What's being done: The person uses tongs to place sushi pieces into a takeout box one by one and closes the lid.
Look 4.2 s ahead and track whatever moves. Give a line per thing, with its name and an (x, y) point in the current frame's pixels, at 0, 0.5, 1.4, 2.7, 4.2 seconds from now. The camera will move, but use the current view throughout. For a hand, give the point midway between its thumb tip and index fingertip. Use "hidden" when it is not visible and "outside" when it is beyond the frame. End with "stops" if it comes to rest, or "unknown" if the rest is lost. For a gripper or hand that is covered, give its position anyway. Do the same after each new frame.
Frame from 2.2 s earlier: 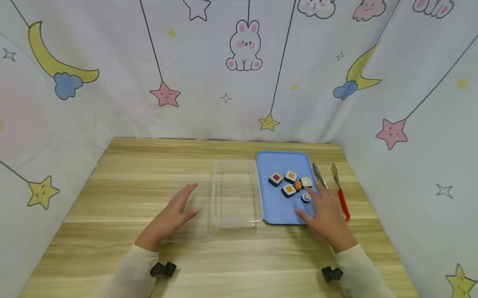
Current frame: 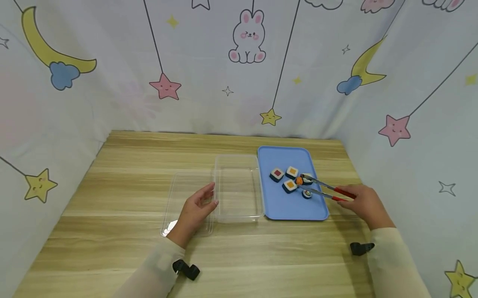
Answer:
red-handled metal tongs: (329, 190) (328, 189) (328, 186) (255, 169) (264, 163)
small oval orange-topped sushi: (300, 181) (299, 181) (299, 173) (225, 168) (223, 173)
right hand: (331, 194) (331, 192) (332, 190) (260, 171) (268, 165)

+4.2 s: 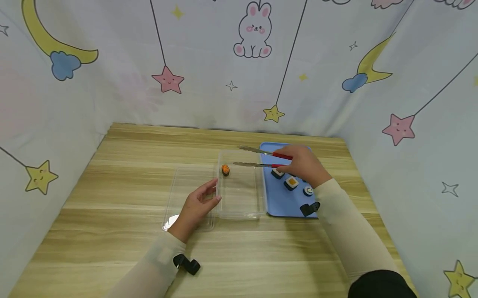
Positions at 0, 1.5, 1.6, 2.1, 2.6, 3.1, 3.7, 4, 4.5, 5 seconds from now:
red-handled metal tongs: (267, 160) (335, 187) (335, 187) (333, 183) (317, 171) (282, 168) (262, 168) (261, 167) (258, 169) (281, 161)
square sushi with pale center: hidden (309, 175) (309, 175) (306, 169) (290, 159) (254, 162) (235, 171) (236, 173) stops
right hand: (271, 162) (336, 192) (336, 192) (335, 187) (322, 176) (289, 171) (266, 168) (264, 168) (261, 168) (284, 164)

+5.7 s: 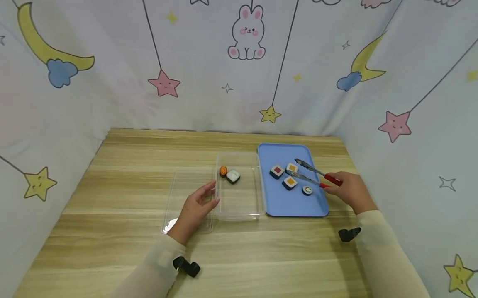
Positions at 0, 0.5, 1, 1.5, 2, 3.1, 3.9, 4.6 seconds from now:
red-handled metal tongs: (318, 178) (317, 179) (317, 179) (313, 173) (296, 166) (252, 181) (256, 179) (319, 185)
square sushi with orange center: (291, 169) (291, 169) (291, 168) (286, 160) (266, 154) (223, 188) stops
right hand: (320, 181) (320, 184) (320, 183) (317, 176) (300, 170) (255, 181) (260, 179) (321, 188)

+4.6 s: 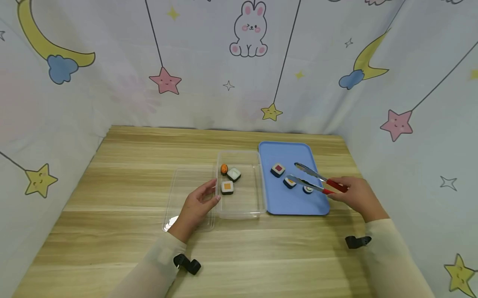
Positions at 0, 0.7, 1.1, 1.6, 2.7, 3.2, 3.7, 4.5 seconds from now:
red-handled metal tongs: (320, 184) (334, 199) (334, 198) (333, 190) (272, 175) (262, 178) (260, 177) (302, 169)
small round smiley sushi: (308, 190) (308, 190) (308, 188) (306, 177) (244, 175) (239, 184) stops
right hand: (322, 186) (337, 205) (338, 204) (336, 194) (276, 178) (266, 178) (265, 178) (304, 173)

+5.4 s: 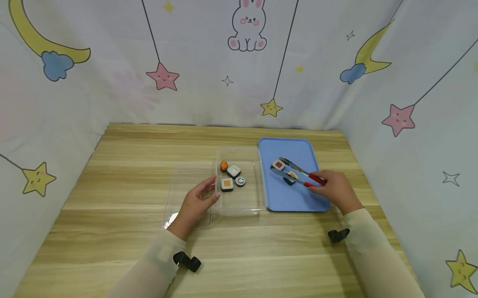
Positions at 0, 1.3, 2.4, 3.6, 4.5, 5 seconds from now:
red-handled metal tongs: (302, 176) (299, 167) (261, 188) (265, 182) (317, 189) (316, 189)
square sushi with red center: (278, 166) (273, 154) (230, 188) (227, 198) stops
right hand: (305, 182) (302, 172) (265, 190) (268, 184) (319, 193) (320, 194)

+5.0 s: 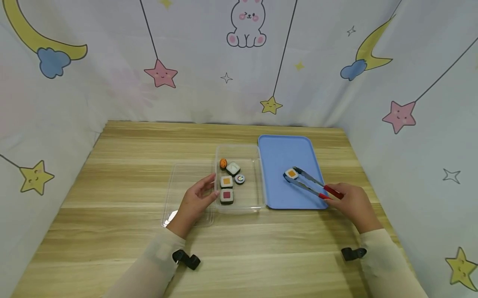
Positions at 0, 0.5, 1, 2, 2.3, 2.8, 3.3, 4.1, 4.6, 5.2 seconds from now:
red-handled metal tongs: (316, 187) (315, 187) (314, 178) (269, 181) (263, 181) (264, 181) (288, 163) (337, 174) (335, 174) (338, 170)
square sushi with yellow-orange center: (291, 175) (289, 174) (287, 164) (240, 187) stops
left hand: (215, 182) (214, 183) (214, 183) (214, 182) (214, 182) (214, 182) (214, 183) (214, 182) (216, 182) (199, 174)
right hand: (320, 192) (319, 192) (317, 183) (273, 182) (269, 182) (269, 182) (291, 170) (332, 181) (330, 181) (302, 173)

